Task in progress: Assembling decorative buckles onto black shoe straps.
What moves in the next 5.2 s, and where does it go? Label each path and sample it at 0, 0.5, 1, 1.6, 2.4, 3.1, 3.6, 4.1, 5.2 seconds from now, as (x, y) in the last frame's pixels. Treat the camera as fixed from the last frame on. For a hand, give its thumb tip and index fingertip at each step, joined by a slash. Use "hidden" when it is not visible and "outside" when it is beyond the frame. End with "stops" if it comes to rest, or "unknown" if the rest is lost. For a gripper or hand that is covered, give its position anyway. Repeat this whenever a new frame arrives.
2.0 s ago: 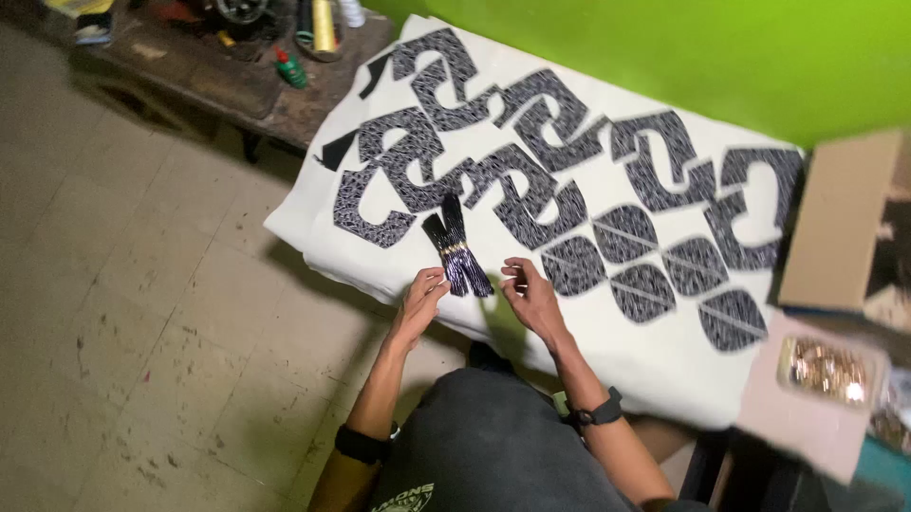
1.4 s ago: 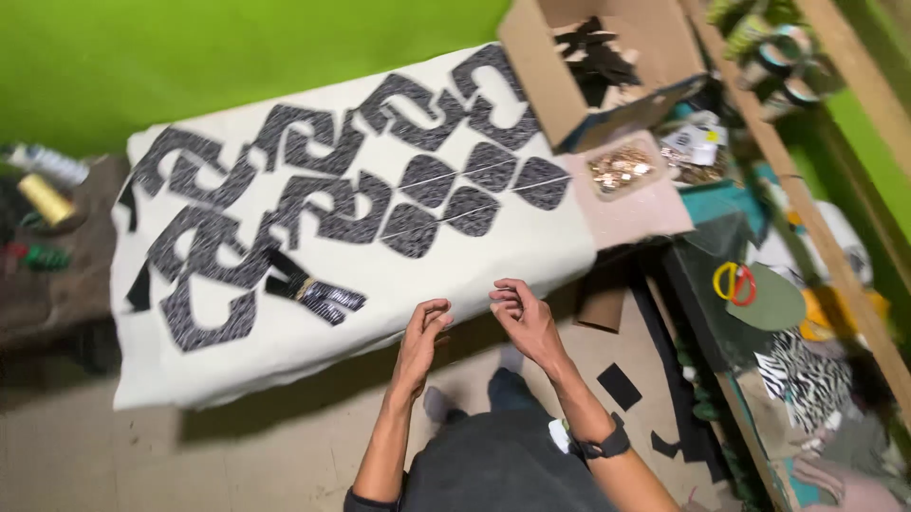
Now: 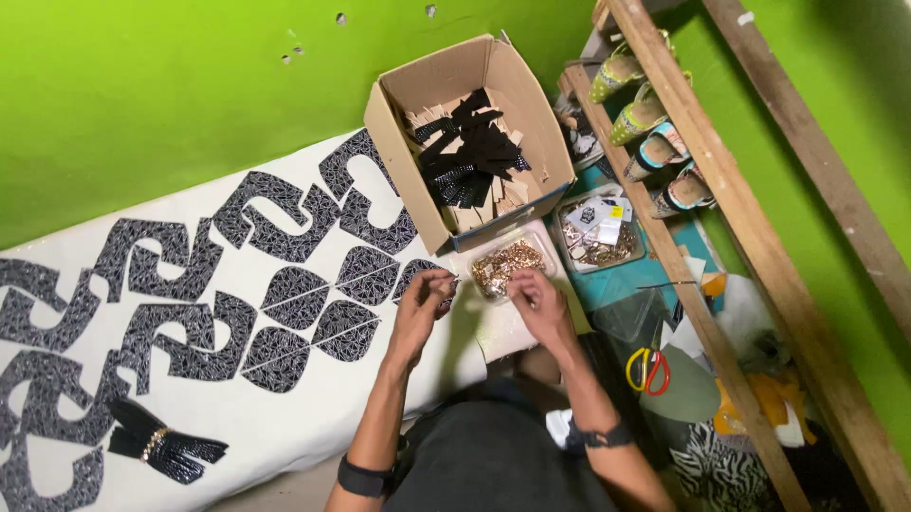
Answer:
black glittery H-shaped shoe strap: hidden hidden (481, 143) (492, 137) (480, 264) (463, 260) (462, 260) (467, 255) (471, 256)
gold chain buckle: hidden hidden hidden hidden hidden hidden (501, 268) (483, 261) (471, 264)
left hand: (444, 287)/(448, 276) (452, 191)/(455, 187) (457, 178)/(455, 172) (434, 182)/(433, 183) (472, 286)/(467, 264) (464, 281)/(456, 261) (460, 279)/(450, 254) (463, 274)/(452, 245) (475, 269)/(459, 242)
right hand: (510, 290)/(513, 275) (487, 174)/(492, 159) (476, 169)/(472, 160) (497, 159)/(496, 147) (524, 267)/(518, 255) (514, 278)/(509, 266) (510, 272)/(508, 262) (500, 259)/(491, 250) (487, 266)/(492, 252)

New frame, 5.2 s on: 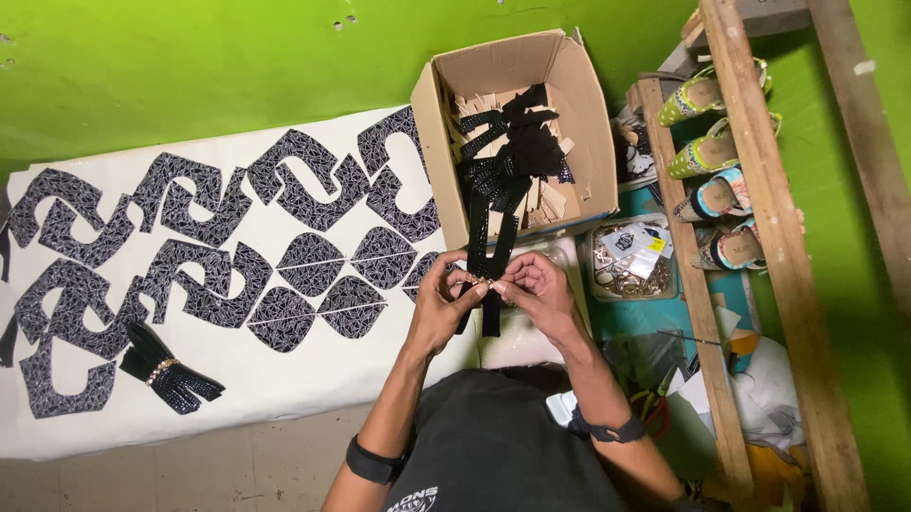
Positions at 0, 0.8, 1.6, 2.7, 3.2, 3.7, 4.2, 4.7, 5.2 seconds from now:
black glittery H-shaped shoe strap: (484, 273) (487, 277) (484, 277) (471, 254) (449, 254) (356, 346) (277, 486) (242, 475) (170, 409)
gold chain buckle: (483, 282) (483, 287) (484, 284) (481, 260) (466, 271) (381, 352) (272, 492) (238, 483) (166, 412)
left hand: (485, 289)/(475, 257) (483, 288)/(478, 271) (478, 288)/(470, 269) (475, 262)/(461, 251) (454, 262)/(442, 229) (374, 366)/(356, 336) outside outside (131, 431)/(133, 432)
right hand: (498, 286)/(508, 273) (498, 286)/(501, 284) (499, 286)/(498, 278) (491, 270)/(493, 246) (473, 265)/(466, 244) (382, 353)/(363, 332) outside (222, 495)/(232, 482) (143, 420)/(134, 412)

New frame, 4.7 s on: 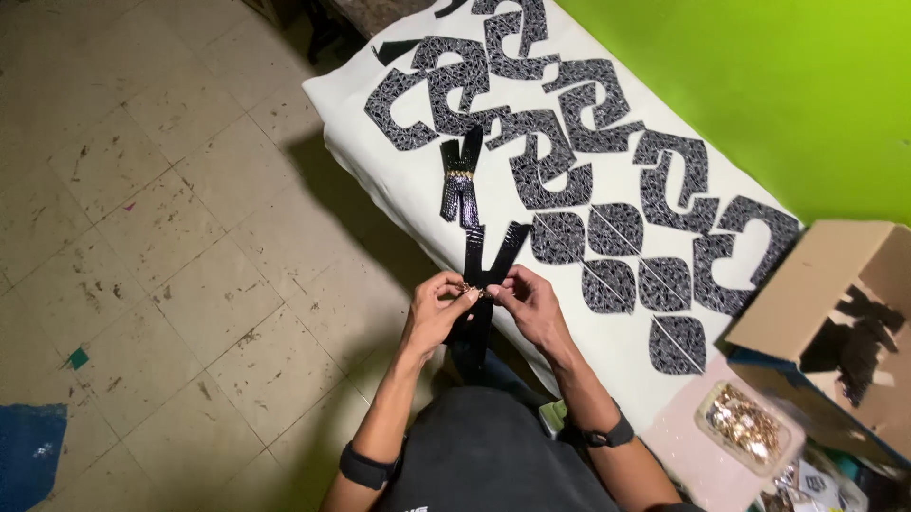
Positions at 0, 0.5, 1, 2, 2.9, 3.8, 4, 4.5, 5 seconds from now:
black glittery H-shaped shoe strap: (481, 287) (470, 191) (462, 164) (452, 165) (453, 144) (462, 149) stops
gold chain buckle: (477, 290) (470, 192) (463, 165) (451, 167) (454, 144) (463, 147) stops
left hand: (474, 295)/(469, 290) (466, 175)/(462, 175) (449, 139)/(453, 140) (439, 147)/(434, 144) (428, 133)/(434, 118) (560, 305)/(564, 299) (615, 407)/(618, 400) (719, 468)/(718, 461) (823, 412)/(820, 407)
right hand: (492, 291)/(499, 290) (481, 178)/(481, 166) (472, 146)/(471, 138) (452, 135)/(461, 125) (461, 130)/(453, 111) (587, 317)/(599, 307) (641, 428)/(652, 423) (720, 503)/(732, 495) (839, 463)/(848, 458)

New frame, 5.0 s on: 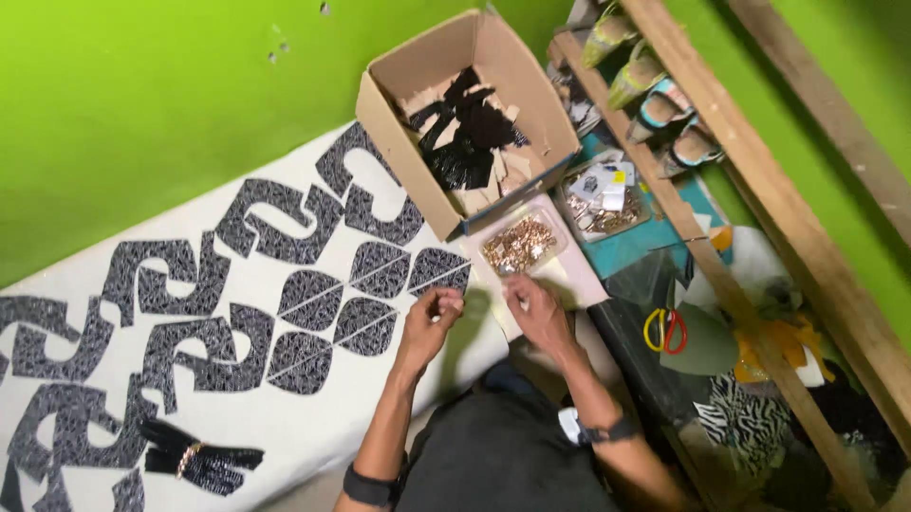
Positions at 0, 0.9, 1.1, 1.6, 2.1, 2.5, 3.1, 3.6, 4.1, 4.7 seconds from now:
black glittery H-shaped shoe strap: hidden (448, 152) (451, 148) (504, 166) (446, 269) (442, 277) (453, 274) (453, 274) (461, 268) (464, 261)
gold chain buckle: hidden hidden hidden hidden hidden hidden hidden hidden (514, 249) (510, 227)
left hand: (459, 305)/(460, 298) (464, 187)/(460, 181) (464, 188)/(460, 183) (488, 208)/(456, 175) (445, 275)/(439, 271) (441, 290)/(437, 283) (451, 288)/(447, 275) (451, 287)/(445, 274) (460, 280)/(453, 266) (461, 272)/(455, 257)
right hand: (508, 294)/(508, 281) (466, 181)/(447, 161) (462, 164)/(456, 163) (498, 175)/(494, 167) (510, 242)/(509, 235) (523, 266)/(523, 249) (523, 259)/(517, 242) (508, 273)/(502, 268) (516, 250)/(517, 239) (523, 234)/(519, 221)

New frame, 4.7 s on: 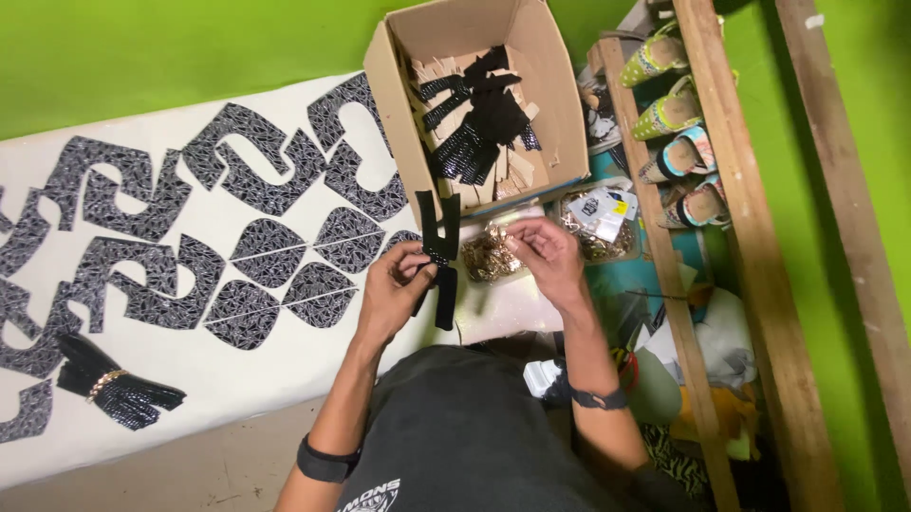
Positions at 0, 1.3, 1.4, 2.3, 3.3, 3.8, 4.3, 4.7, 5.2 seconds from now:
black glittery H-shaped shoe strap: (440, 259) (437, 261) (437, 260) (445, 263) (437, 266) (434, 265) (410, 299) (364, 368) (265, 459)
gold chain buckle: (498, 235) (439, 267) (439, 268) (437, 271) (428, 274) (428, 274) (408, 310) (363, 374) (265, 471)
left hand: (433, 269)/(431, 251) (441, 275)/(435, 257) (440, 275)/(435, 258) (440, 279)/(435, 261) (431, 282)/(429, 267) (430, 281)/(422, 272) (402, 320)/(395, 303) (345, 385)/(342, 367) (240, 496)/(229, 484)
right hand: (509, 246)/(509, 231) (457, 270)/(464, 252) (456, 270)/(463, 252) (452, 275)/(465, 240) (447, 277)/(454, 261) (444, 277)/(452, 255) (421, 313)/(425, 294) (381, 370)/(382, 356) (288, 456)/(285, 441)

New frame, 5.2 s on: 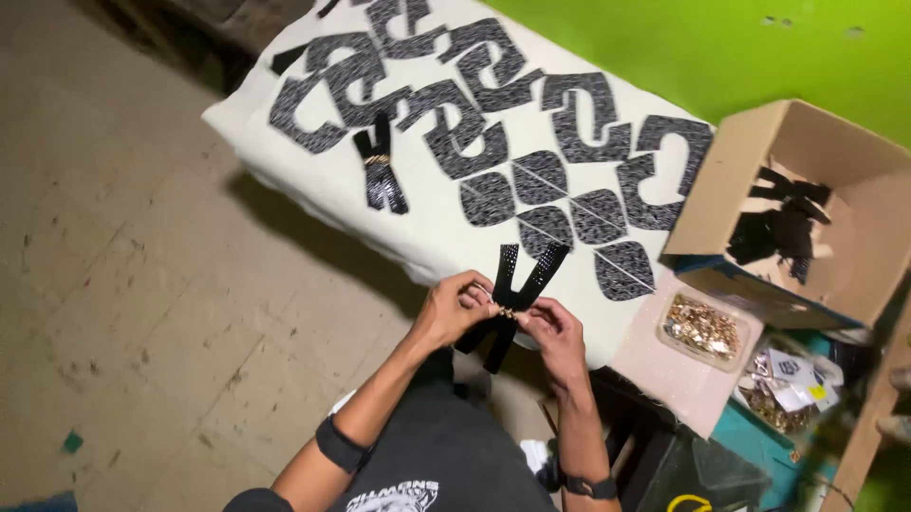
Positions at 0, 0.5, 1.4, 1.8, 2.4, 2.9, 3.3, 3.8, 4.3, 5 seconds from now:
black glittery H-shaped shoe strap: (510, 304) (396, 225) (362, 151) (363, 151) (358, 144) (372, 147) stops
gold chain buckle: (505, 311) (394, 227) (361, 151) (363, 152) (357, 144) (371, 144) stops
left hand: (493, 309)/(489, 294) (376, 227)/(373, 213) (352, 152)/(345, 146) (356, 153)/(349, 147) (346, 148)/(339, 145) (324, 150)/(324, 149) (413, 180)/(415, 176) (587, 348)/(588, 341) (674, 352)/(676, 350) (767, 275)/(763, 266)
right hand: (522, 318)/(526, 307) (409, 227)/(411, 219) (366, 145)/(370, 141) (366, 143)/(373, 139) (363, 139)/(373, 129) (378, 149)/(388, 143) (440, 194)/(453, 189) (596, 374)/(610, 367) (691, 395)/(701, 390) (791, 294)/(807, 288)

